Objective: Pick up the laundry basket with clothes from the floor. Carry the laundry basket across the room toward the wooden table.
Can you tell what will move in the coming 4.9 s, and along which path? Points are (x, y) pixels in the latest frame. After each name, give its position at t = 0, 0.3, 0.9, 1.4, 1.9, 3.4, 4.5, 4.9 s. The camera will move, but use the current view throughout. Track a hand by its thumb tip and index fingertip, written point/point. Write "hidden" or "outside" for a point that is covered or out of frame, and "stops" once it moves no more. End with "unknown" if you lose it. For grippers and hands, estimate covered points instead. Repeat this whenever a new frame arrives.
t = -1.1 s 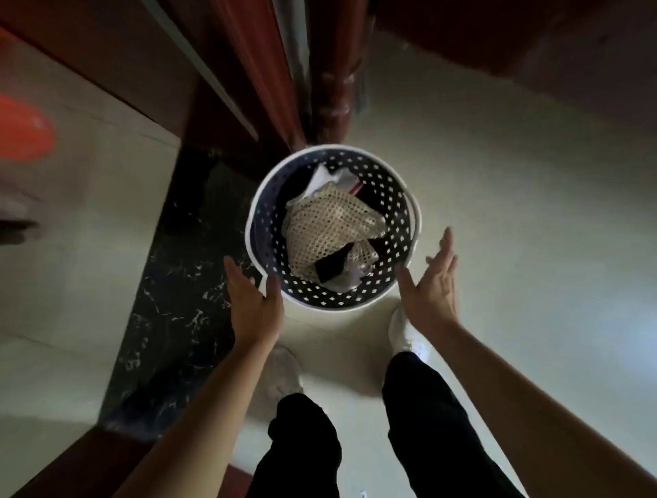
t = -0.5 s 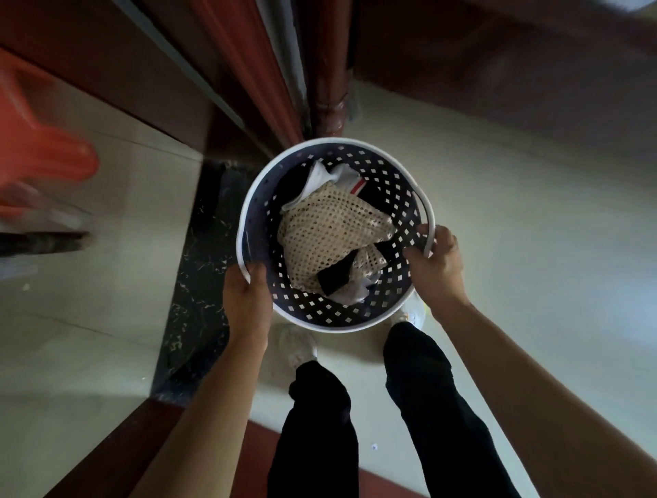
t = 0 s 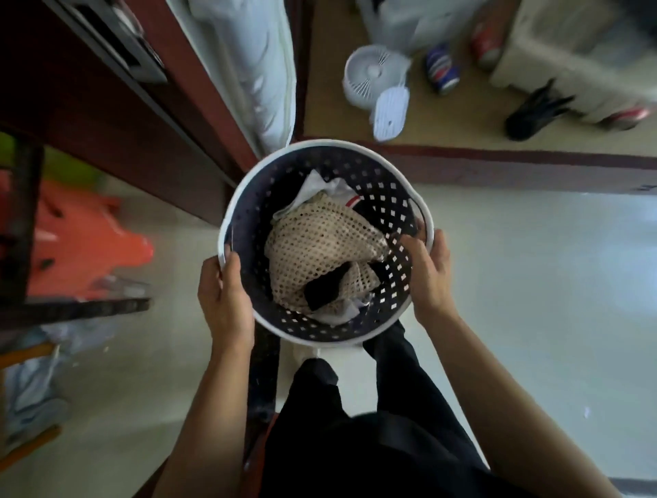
round perforated laundry basket with clothes: (325, 243) (425, 294) outside outside outside outside outside outside
left hand: (232, 251)/(240, 267) (268, 242)/(277, 239) outside outside outside outside outside outside
right hand: (402, 237)/(406, 242) (596, 341)/(577, 334) outside outside unknown

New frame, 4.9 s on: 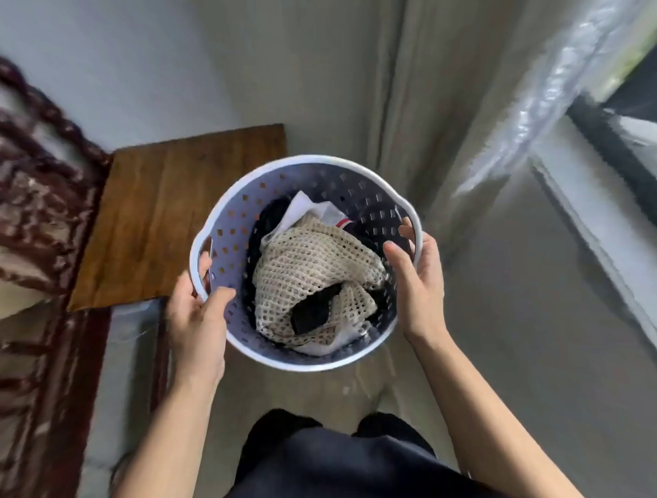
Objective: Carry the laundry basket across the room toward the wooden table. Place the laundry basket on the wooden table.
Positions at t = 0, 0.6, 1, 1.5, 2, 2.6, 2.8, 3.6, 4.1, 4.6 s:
round perforated laundry basket with clothes: (306, 263) (122, 189) (140, 146) (164, 152) (144, 164) (130, 144) (123, 123) (111, 109) stops
left hand: (228, 290)/(213, 256) (63, 218)/(42, 190) (82, 165)/(75, 144) (119, 179)/(119, 156) (112, 189)/(89, 176) (92, 177)/(77, 161) (87, 158)/(70, 142) (105, 138)/(78, 132) (105, 139)/(80, 133) (106, 146)/(82, 136)
right hand: (390, 243)/(396, 227) (168, 152)/(184, 148) (181, 116)/(194, 114) (187, 134)/(214, 133) (160, 165)/(202, 146) (162, 160)/(183, 130) (154, 137)/(175, 109) (125, 134)/(162, 103) (124, 133)/(163, 102) (125, 131)/(161, 109)

